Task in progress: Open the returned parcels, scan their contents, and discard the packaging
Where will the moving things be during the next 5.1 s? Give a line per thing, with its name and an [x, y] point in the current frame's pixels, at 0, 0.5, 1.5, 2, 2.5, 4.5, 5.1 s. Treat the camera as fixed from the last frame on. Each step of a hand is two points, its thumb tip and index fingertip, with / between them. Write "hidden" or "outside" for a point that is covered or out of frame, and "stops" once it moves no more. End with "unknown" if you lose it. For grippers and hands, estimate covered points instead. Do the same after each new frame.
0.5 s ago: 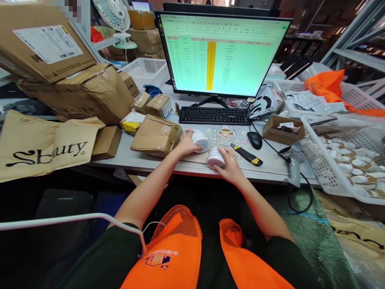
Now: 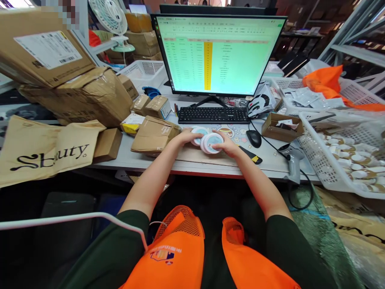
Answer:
stack of round white containers with blue labels: [199, 135] [203, 141] [196, 139] [178, 191] [139, 236] hidden hidden
stack of round white containers with blue labels: [212, 143] [213, 150] [201, 153] [185, 219] [157, 262] [103, 224] hidden
left hand: [203, 135]/[199, 133] [208, 150]/[203, 132] [195, 136]/[190, 132] [165, 188]/[173, 188] [119, 256]/[136, 224] unknown
right hand: [212, 147]/[211, 131] [211, 159]/[211, 137] [197, 164]/[200, 135] [183, 240]/[185, 198] [165, 267]/[146, 251] [95, 231]/[107, 202] [164, 205]/[167, 200]

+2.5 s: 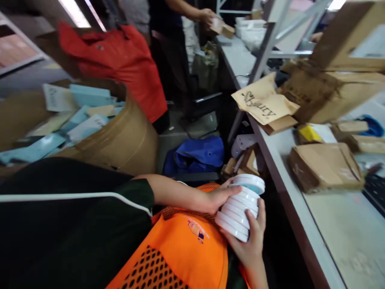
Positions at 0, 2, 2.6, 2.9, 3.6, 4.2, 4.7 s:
stack of round white containers with blue labels: [235, 219] [234, 155] hidden hidden hidden hidden hidden
taped brown cardboard parcel: [325, 167] [325, 167] [325, 167] [325, 167] [303, 206] [313, 188] [328, 168]
right hand: [228, 224]/[247, 211] [233, 154]/[244, 149] [251, 194]/[248, 192] [260, 208]/[255, 204] [384, 282]/[328, 224] outside unknown

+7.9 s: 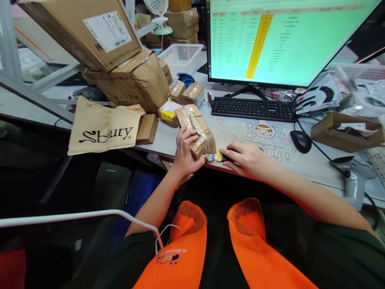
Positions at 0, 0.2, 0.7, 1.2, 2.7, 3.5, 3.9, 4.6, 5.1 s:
taped brown cardboard parcel: [197, 132] [195, 132] [196, 134] [197, 131] [208, 144] [211, 140] [211, 137] stops
black and yellow utility knife: [224, 157] [217, 154] [242, 141] [215, 153] [228, 170] [241, 160] [272, 131] [241, 160] [241, 152]
left hand: [204, 155]/[198, 139] [203, 155]/[197, 139] [194, 154]/[191, 140] [196, 152]/[197, 135] [199, 154]/[206, 133] [218, 164]/[217, 146] [218, 161]/[216, 145] [215, 156]/[211, 145] [211, 158]/[210, 149]
right hand: [223, 162]/[220, 151] [216, 162]/[212, 150] [241, 139]/[238, 132] [214, 159]/[210, 149] [229, 176]/[225, 164] [241, 165]/[236, 153] [268, 137]/[266, 132] [239, 165]/[234, 153] [243, 151]/[239, 142]

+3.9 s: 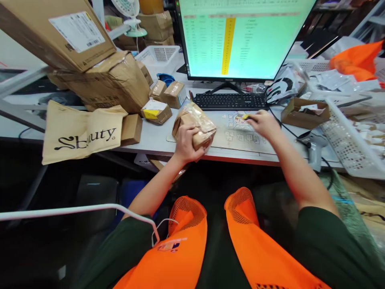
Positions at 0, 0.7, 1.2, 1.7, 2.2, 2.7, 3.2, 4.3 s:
taped brown cardboard parcel: [195, 127] [192, 127] [193, 127] [191, 127] [198, 134] [199, 134] [208, 145] [207, 145]
black and yellow utility knife: [248, 118] [222, 143] [222, 136] [216, 132] [226, 126] [227, 132] [227, 146] [253, 133]
left hand: [204, 148]/[200, 133] [200, 144]/[196, 134] [197, 145]/[195, 137] [202, 145]/[196, 131] [191, 140]/[166, 114] [196, 152]/[169, 130] [211, 162]/[194, 154] [205, 163]/[183, 158]
right hand: [245, 124]/[243, 120] [221, 147]/[217, 138] [223, 135]/[219, 128] [219, 136]/[213, 129] [223, 129]/[220, 123] [228, 132]/[227, 125] [232, 147]/[224, 146] [249, 141]/[260, 141]

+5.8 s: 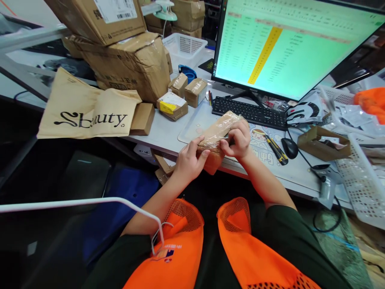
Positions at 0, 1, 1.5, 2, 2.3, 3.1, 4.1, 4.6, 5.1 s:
taped brown cardboard parcel: [219, 140] [218, 143] [218, 144] [212, 144] [219, 147] [220, 149] [203, 136] [207, 138] [204, 141]
black and yellow utility knife: [276, 149] [276, 149] [276, 149] [276, 149] [276, 149] [276, 149] [276, 149] [271, 144] [264, 152]
light blue product box: hidden hidden [217, 135] [217, 133] [222, 136] [213, 145] [201, 135] [203, 136] [205, 137]

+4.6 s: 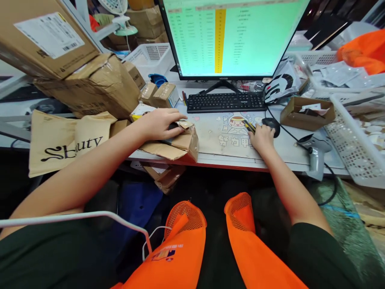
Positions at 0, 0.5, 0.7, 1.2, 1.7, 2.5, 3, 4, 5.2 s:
taped brown cardboard parcel: [171, 141] [170, 145] [171, 145] [174, 147] [184, 148] [193, 152] [198, 131] [190, 133] [195, 164]
black and yellow utility knife: [251, 128] [232, 141] [215, 143] [209, 132] [240, 131] [241, 137] stops
light blue product box: [167, 140] [169, 140] [170, 140] [171, 142] [183, 134] [195, 148] [198, 134] [189, 136] [194, 164]
left hand: [182, 129]/[187, 121] [183, 124]/[184, 125] [186, 123]/[184, 125] [190, 120]/[186, 126] [199, 112]/[191, 122] [203, 121]/[202, 122] [179, 142]/[189, 138] [166, 108]/[169, 104] [171, 173]/[181, 156]
right hand: [249, 133]/[254, 128] [228, 144]/[227, 138] [213, 144]/[209, 136] [205, 137]/[211, 127] [236, 129]/[238, 125] [209, 155]/[218, 153] [209, 137]/[213, 141] [220, 156]/[218, 145] [214, 189]/[215, 163]

